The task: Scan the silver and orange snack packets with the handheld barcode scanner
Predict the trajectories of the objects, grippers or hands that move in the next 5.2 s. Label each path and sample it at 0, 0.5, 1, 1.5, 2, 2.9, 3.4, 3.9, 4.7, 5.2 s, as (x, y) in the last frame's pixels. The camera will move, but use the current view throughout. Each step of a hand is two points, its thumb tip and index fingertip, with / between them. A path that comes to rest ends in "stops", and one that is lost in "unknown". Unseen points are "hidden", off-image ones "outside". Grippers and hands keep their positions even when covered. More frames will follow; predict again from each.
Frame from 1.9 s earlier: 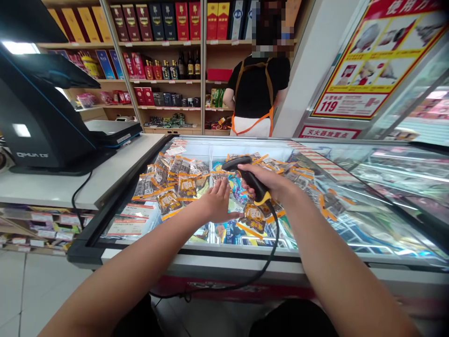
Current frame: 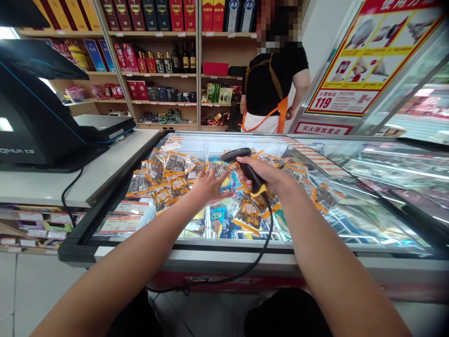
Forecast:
black and yellow barcode scanner: (247, 168) (243, 171) (240, 171) (254, 158) (250, 163) (245, 169) (242, 171) (246, 166) (252, 162) (244, 173)
silver and orange snack packet: hidden hidden hidden hidden (234, 172) (204, 154) (199, 153) (185, 152) (172, 164) (172, 164)
left hand: (237, 193)/(228, 170) (237, 196)/(222, 179) (238, 196)/(221, 178) (244, 198)/(242, 178) (241, 184)/(235, 174) (201, 150)/(202, 145) (195, 147)/(195, 142) (188, 150)/(186, 139) (215, 179)/(225, 177) (222, 184)/(215, 172)
right hand: (236, 159)/(239, 169) (232, 162)/(235, 172) (229, 161)/(232, 171) (248, 147)/(245, 154) (242, 153)/(241, 160) (233, 162)/(236, 171) (229, 162)/(233, 172) (235, 154)/(239, 166) (242, 149)/(243, 159) (232, 163)/(236, 174)

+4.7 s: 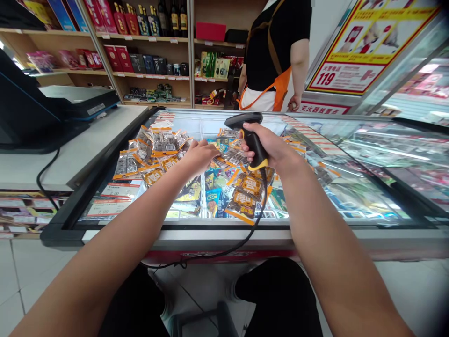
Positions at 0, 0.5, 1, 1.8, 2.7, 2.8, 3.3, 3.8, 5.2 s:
black and yellow barcode scanner: (252, 139) (243, 151) (248, 144) (246, 153) (261, 133) (261, 133) (263, 131) (255, 143) (267, 133)
silver and orange snack packet: (214, 157) (210, 154) (206, 153) (209, 154) (200, 146) stops
silver and orange snack packet: (249, 184) (249, 184) (249, 184) (249, 184) (249, 184) (249, 184) (237, 169) (227, 173) hidden
silver and orange snack packet: (242, 205) (242, 205) (242, 205) (242, 205) (242, 205) (242, 205) (242, 205) (242, 205) (250, 211)
left hand: (211, 159)/(222, 157) (219, 164)/(211, 152) (212, 160)/(211, 145) (218, 159)/(210, 154) (230, 168)/(235, 162) (241, 184)/(247, 172) (225, 165)/(235, 165) (229, 184)/(229, 162) (252, 227)/(254, 206)
right hand: (242, 123)/(243, 136) (230, 140)/(234, 152) (238, 132)/(239, 144) (233, 143)/(239, 156) (256, 117)/(252, 130) (256, 115)/(252, 129) (259, 113)/(253, 129) (244, 132)/(245, 145) (262, 116)/(257, 129)

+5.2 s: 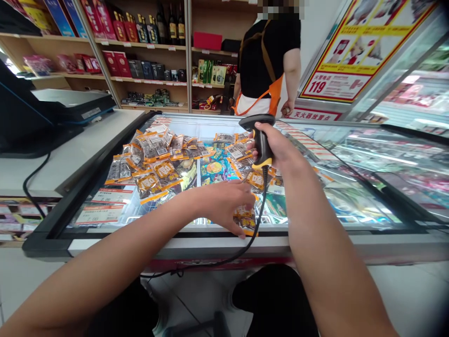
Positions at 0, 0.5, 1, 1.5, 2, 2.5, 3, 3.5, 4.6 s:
black and yellow barcode scanner: (260, 139) (262, 138) (242, 160) (243, 156) (257, 138) (261, 131) (261, 133) (241, 163) (258, 136)
silver and orange snack packet: (244, 217) (233, 170) (200, 155) (198, 154) (189, 150) (183, 149) (183, 149) hidden hidden
silver and orange snack packet: hidden (260, 194) (260, 194) (260, 194) (260, 194) (260, 194) (251, 187) (193, 159) (189, 165)
left hand: (246, 234)/(249, 212) (233, 167)/(229, 173) (194, 142)/(192, 153) (192, 141)/(192, 152) (205, 145)/(203, 136) (247, 204)/(255, 188) (243, 175)/(242, 177) (194, 143)/(196, 147) (201, 148)/(204, 148)
right hand: (255, 122)/(251, 135) (256, 119)/(252, 132) (228, 153)/(237, 163) (229, 148)/(236, 158) (252, 119)/(247, 132) (255, 112)/(249, 130) (255, 113)/(249, 130) (232, 160)/(239, 166) (251, 118)/(250, 132)

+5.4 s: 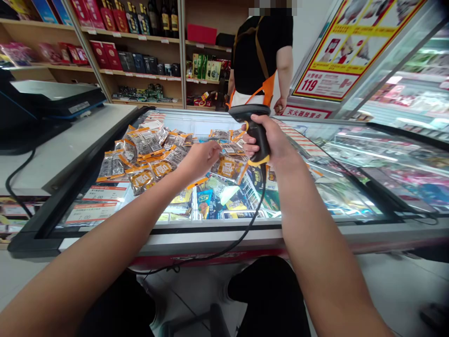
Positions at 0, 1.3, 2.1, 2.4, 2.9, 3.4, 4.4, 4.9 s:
black and yellow barcode scanner: (255, 131) (248, 141) (238, 146) (238, 147) (242, 143) (262, 127) (241, 149) (245, 143)
silver and orange snack packet: (229, 168) (205, 155) (198, 148) (198, 149) (195, 147) (175, 146) stops
left hand: (218, 151)/(221, 154) (195, 143)/(203, 150) (189, 138)/(194, 146) (190, 138)/(193, 146) (187, 132)/(192, 138) (173, 134)/(183, 128) (226, 183)/(223, 175) (236, 182)/(236, 165)
right hand: (249, 111)/(247, 128) (237, 131)/(243, 143) (228, 137)/(229, 150) (228, 137)/(228, 152) (231, 131)/(232, 144) (260, 113)/(257, 123) (228, 140)/(235, 150) (234, 134)/(237, 144)

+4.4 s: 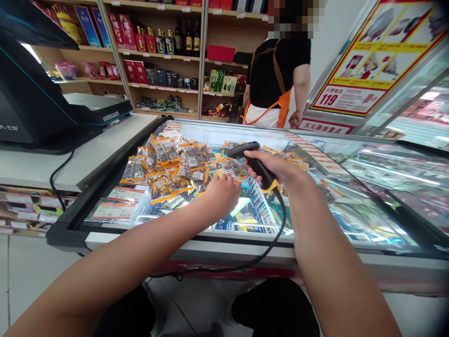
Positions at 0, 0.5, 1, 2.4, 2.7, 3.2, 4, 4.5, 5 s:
black and yellow barcode scanner: (254, 162) (258, 156) hidden (260, 169) (260, 168) (260, 167) (246, 159) (244, 160) (239, 162)
silver and orange snack packet: (231, 169) (236, 169) (240, 170) (228, 168) (228, 167) (228, 168) (224, 157) stops
left hand: (237, 195)/(234, 185) (248, 194)/(249, 177) (249, 197)/(248, 179) (239, 187)/(235, 171) (239, 187)/(235, 171) (240, 187)/(236, 170) (241, 187)/(237, 171) (240, 187)/(235, 173) (236, 188)/(232, 174)

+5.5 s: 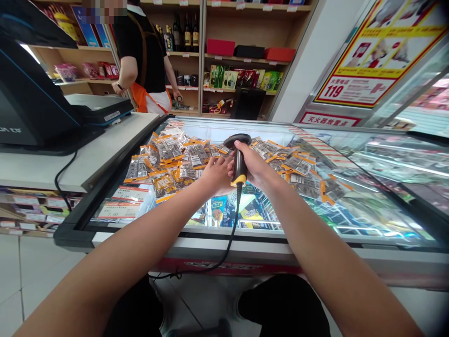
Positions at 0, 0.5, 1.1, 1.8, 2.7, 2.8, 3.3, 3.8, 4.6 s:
black and yellow barcode scanner: (239, 157) (264, 145) (273, 144) (268, 151) (272, 145) (273, 145) (266, 150) (264, 151) (266, 155)
silver and orange snack packet: (220, 154) (224, 150) (208, 155) hidden hidden hidden hidden hidden hidden
left hand: (240, 182)/(237, 170) (243, 169)/(241, 156) (228, 172)/(222, 165) (234, 154)/(231, 152) (213, 161)/(217, 162) (215, 161)/(218, 160) (229, 160)/(224, 155) (202, 168)/(203, 158) (252, 176)/(252, 160)
right hand: (235, 142)/(232, 152) (266, 126)/(259, 140) (276, 127)/(271, 137) (262, 134)/(260, 146) (267, 132)/(264, 142) (270, 131)/(267, 140) (262, 136)/(259, 144) (261, 137)/(258, 146) (257, 144)/(258, 153)

